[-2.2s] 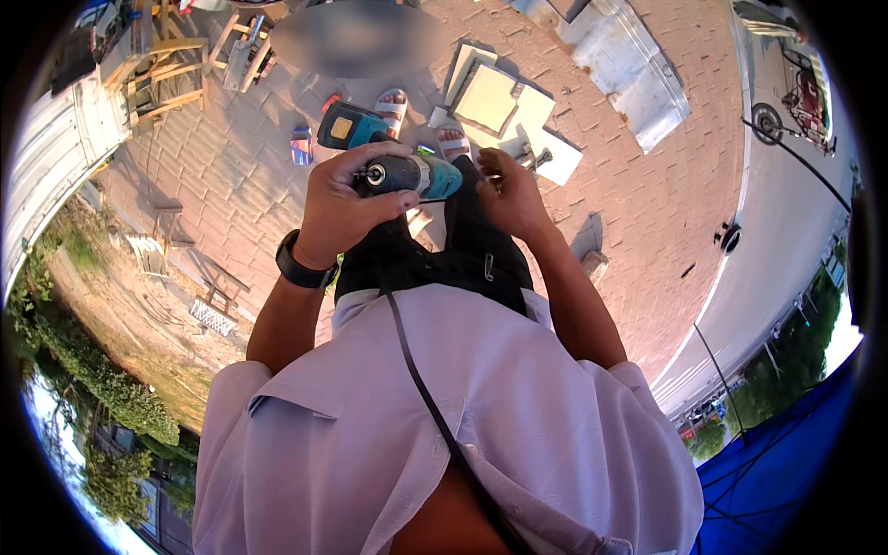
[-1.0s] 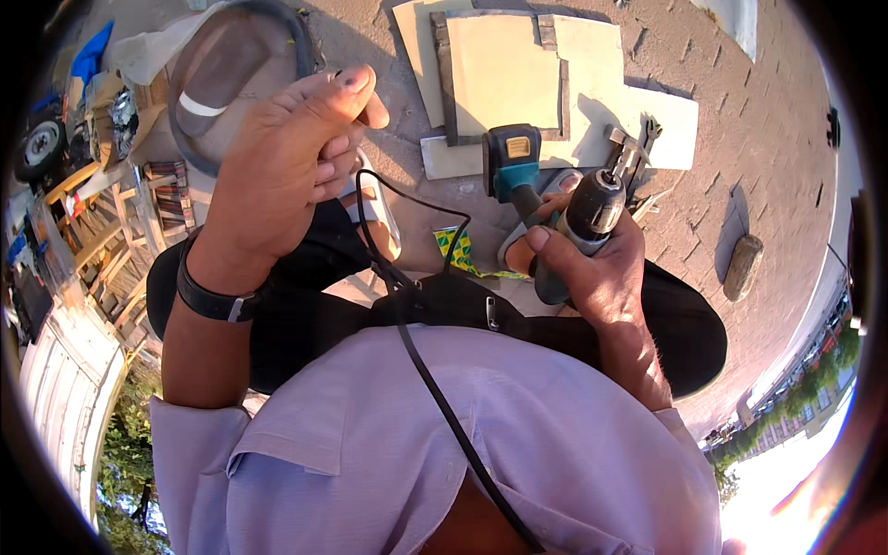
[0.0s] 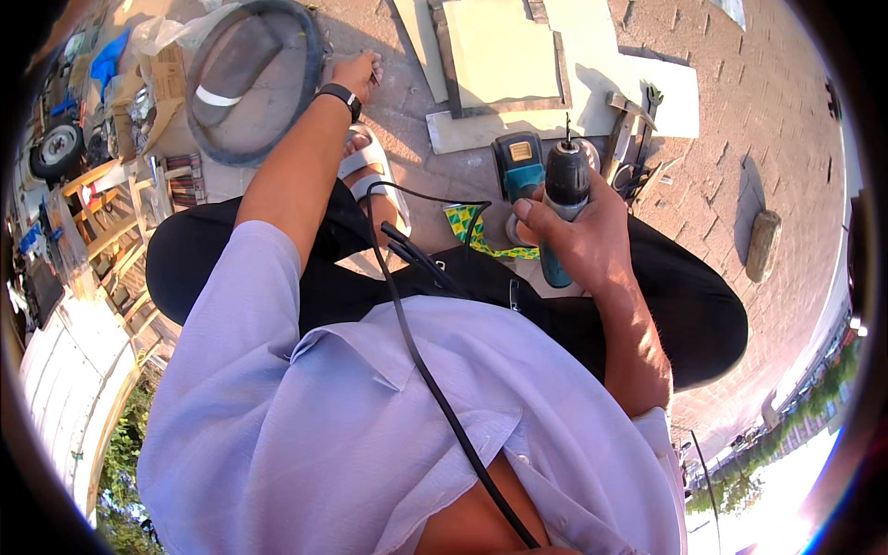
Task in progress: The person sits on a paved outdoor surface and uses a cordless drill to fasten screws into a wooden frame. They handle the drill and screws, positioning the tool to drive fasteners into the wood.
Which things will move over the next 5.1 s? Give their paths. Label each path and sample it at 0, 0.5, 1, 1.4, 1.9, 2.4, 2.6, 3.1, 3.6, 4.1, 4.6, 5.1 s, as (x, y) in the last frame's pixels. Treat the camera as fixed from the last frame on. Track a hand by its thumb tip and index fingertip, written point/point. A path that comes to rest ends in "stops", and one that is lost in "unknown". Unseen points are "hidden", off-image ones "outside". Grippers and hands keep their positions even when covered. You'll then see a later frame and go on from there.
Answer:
teal cordless drill: (561, 219) (556, 217) (532, 215) (514, 215) (513, 233) (511, 238) (475, 204) (475, 201) (465, 208) (476, 203) (474, 201) (476, 209)
short drill bit: (568, 128) (559, 130) (506, 132) (464, 166) hidden hidden hidden hidden hidden hidden hidden hidden
left hand: (371, 52)/(377, 58) (369, 52)/(365, 60) (378, 57)/(371, 54) (453, 167)/(477, 127) (464, 198)/(462, 192) (459, 197)/(461, 188) (454, 198)/(454, 191) (445, 213)/(441, 206) (443, 221)/(436, 205) (455, 193)/(452, 191) (458, 214)/(458, 189) (459, 223)/(450, 208)
right hand: (524, 209)/(545, 185) (520, 207)/(540, 189) (497, 219)/(519, 194) (485, 223)/(497, 196) (464, 226)/(467, 200) (466, 223)/(473, 206) (464, 220)/(475, 205) (462, 228)/(469, 220) (459, 236)/(470, 209) (469, 229)/(479, 205) (470, 227)/(478, 203) (478, 233)/(482, 210)

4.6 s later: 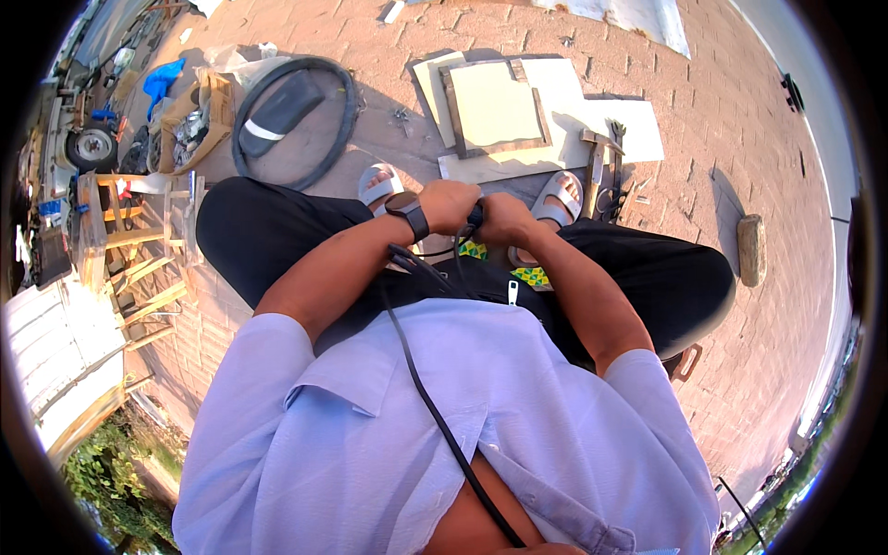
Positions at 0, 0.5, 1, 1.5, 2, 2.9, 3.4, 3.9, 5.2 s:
teal cordless drill: (479, 216) (480, 225) (478, 230) (480, 218) (480, 209) (474, 208) (473, 206) (509, 199) (510, 163)
long twist drill bit: hidden hidden hidden hidden hidden hidden hidden (430, 112) (394, 42)
left hand: (465, 227)/(464, 207) (467, 230)/(458, 222) (461, 233)/(453, 226) (476, 227)/(461, 228) (454, 192)/(445, 205) (408, 139)/(396, 145) (403, 142)/(399, 145) (423, 106)/(431, 105) (406, 51)/(429, 49)
right hand: (476, 238)/(482, 221) (483, 245)/(485, 228) (478, 244)/(481, 229) (484, 236)/(488, 224) (483, 229)/(484, 215) (470, 220)/(481, 210) (469, 222)/(481, 208) (484, 206)/(493, 191) (479, 204)/(485, 173)

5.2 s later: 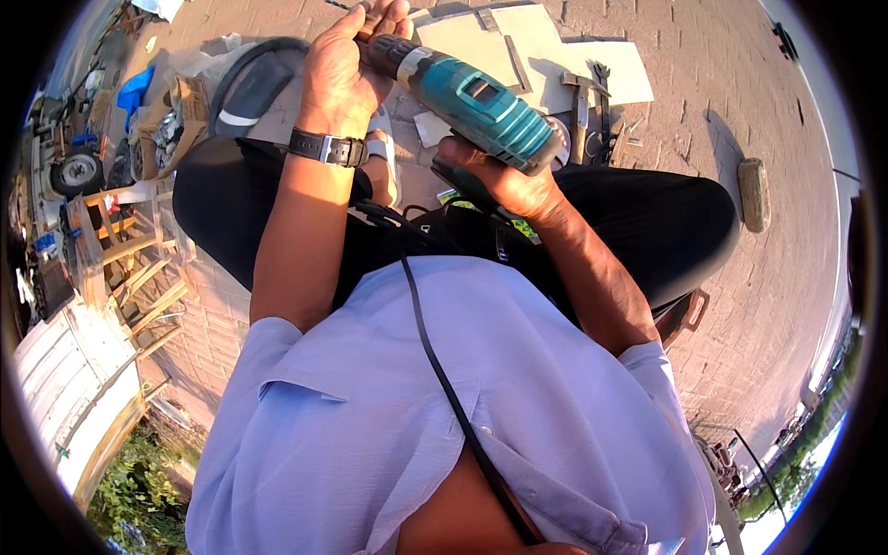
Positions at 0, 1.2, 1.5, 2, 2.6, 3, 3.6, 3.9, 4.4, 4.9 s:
teal cordless drill: (475, 105) (537, 71) (538, 70) (514, 75) (507, 82) (507, 91) (509, 91) (538, 87) (540, 86) (514, 84)
long twist drill bit: (337, 6) outside outside outside hidden hidden outside outside outside outside
left hand: (352, 11)/(376, 5) outside outside outside outside/(383, 2) outside outside outside outside (386, 2)/outside
right hand: (444, 152)/(447, 118) (523, 121)/(496, 86) (521, 119)/(494, 86) (496, 125)/(482, 97) (476, 130)/(480, 106) (471, 139)/(474, 109) (476, 141)/(474, 105) (498, 138)/(487, 98) (502, 135)/(492, 94) (486, 140)/(486, 103)

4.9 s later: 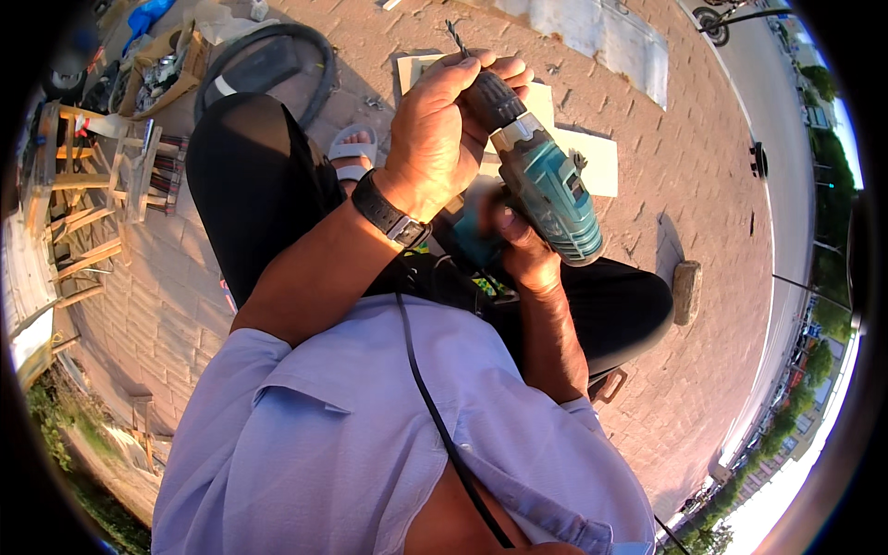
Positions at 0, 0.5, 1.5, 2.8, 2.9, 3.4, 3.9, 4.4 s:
teal cordless drill: (538, 180) (541, 182) (512, 186) (467, 190) (461, 184) (439, 197) (460, 204) (450, 205)
long twist drill bit: (457, 39) (443, 36) (432, 31) (414, 60) (404, 68) (384, 134) (373, 175) hidden
left hand: (466, 62)/(488, 58) (450, 44)/(481, 54) (441, 38)/(470, 52) (444, 59)/(446, 77) (439, 72)/(436, 87) (402, 138)/(403, 146) (414, 165)/(417, 167) (404, 179)/(404, 197)
right hand: (498, 219)/(499, 182) (497, 217)/(496, 182) (465, 215)/(469, 193) (431, 218)/(443, 194) (428, 215)/(441, 190) (435, 224)/(446, 204) (497, 221)/(494, 214) (424, 209)/(430, 190)

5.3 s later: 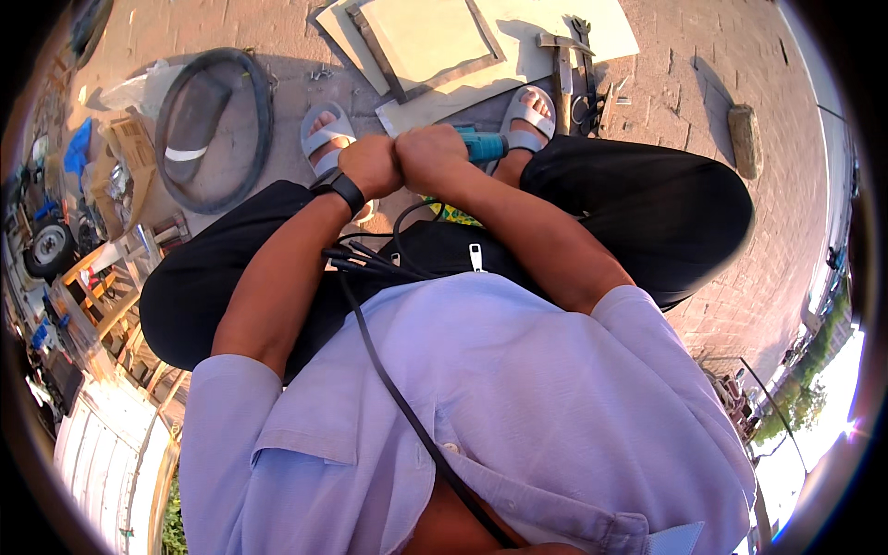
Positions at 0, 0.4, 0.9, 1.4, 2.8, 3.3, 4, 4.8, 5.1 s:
teal cordless drill: (472, 144) (475, 145) (476, 150) (479, 143) (439, 142) (467, 154) (672, 76) (653, 99) (641, 106)
wooden frame with cream panel: (425, 39) (425, 39) (425, 39) (425, 39) (425, 39) (425, 39) (425, 39) (398, 52) (399, 54)
left hand: (400, 172)/(390, 168) (403, 186)/(396, 171) (403, 183)/(395, 176) (406, 187)/(400, 172) (409, 159)/(408, 141) (439, 175)/(443, 144) (546, 51)/outside (359, 72)/(346, 82) (366, 72)/(349, 84)
right hand: (411, 166)/(411, 158) (416, 171)/(416, 159) (413, 176)/(417, 158) (413, 167)/(417, 149) (453, 158)/(450, 132) (484, 183)/(491, 151) (645, 104)/(624, 51) (634, 115)/(633, 118) (627, 124)/(626, 127)

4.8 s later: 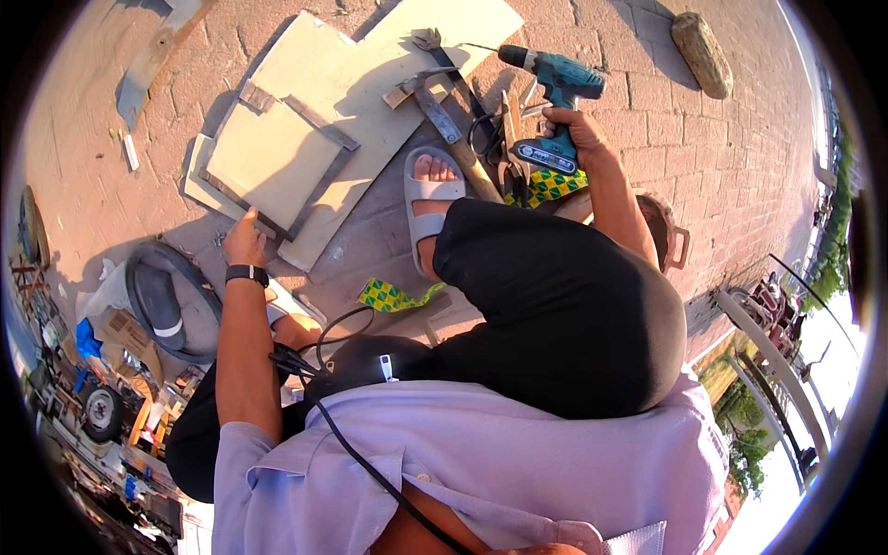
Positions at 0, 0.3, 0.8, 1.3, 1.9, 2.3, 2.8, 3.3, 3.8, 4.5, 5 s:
teal cordless drill: (562, 79) (554, 87) (559, 82) (510, 98) (457, 136) (431, 153) (429, 151) (420, 150) (403, 157) stops
wooden frame with cream panel: (277, 160) (279, 163) (282, 162) (272, 164) (269, 190) stops
long twist drill bit: (479, 46) (484, 49) (486, 47) (403, 70) (365, 130) (357, 148) (353, 147) (348, 149) (338, 155) stops
left hand: (251, 208)/(250, 215) (256, 207)/(253, 216) (268, 207)/(257, 213) (342, 179)/(324, 141) (347, 178)/(347, 136) (334, 175)/(347, 137) (337, 173)/(349, 136) (338, 170)/(351, 136) stops
right hand: (544, 112)/(545, 115) (544, 119)/(544, 122) (550, 121)/(550, 120) (496, 155)/(488, 121) (456, 189)/(449, 156) (439, 199)/(429, 167) (439, 194)/(439, 175) (434, 191)/(434, 171) (419, 190)/(421, 168) (424, 194)/(418, 165) (418, 192)/(423, 173)

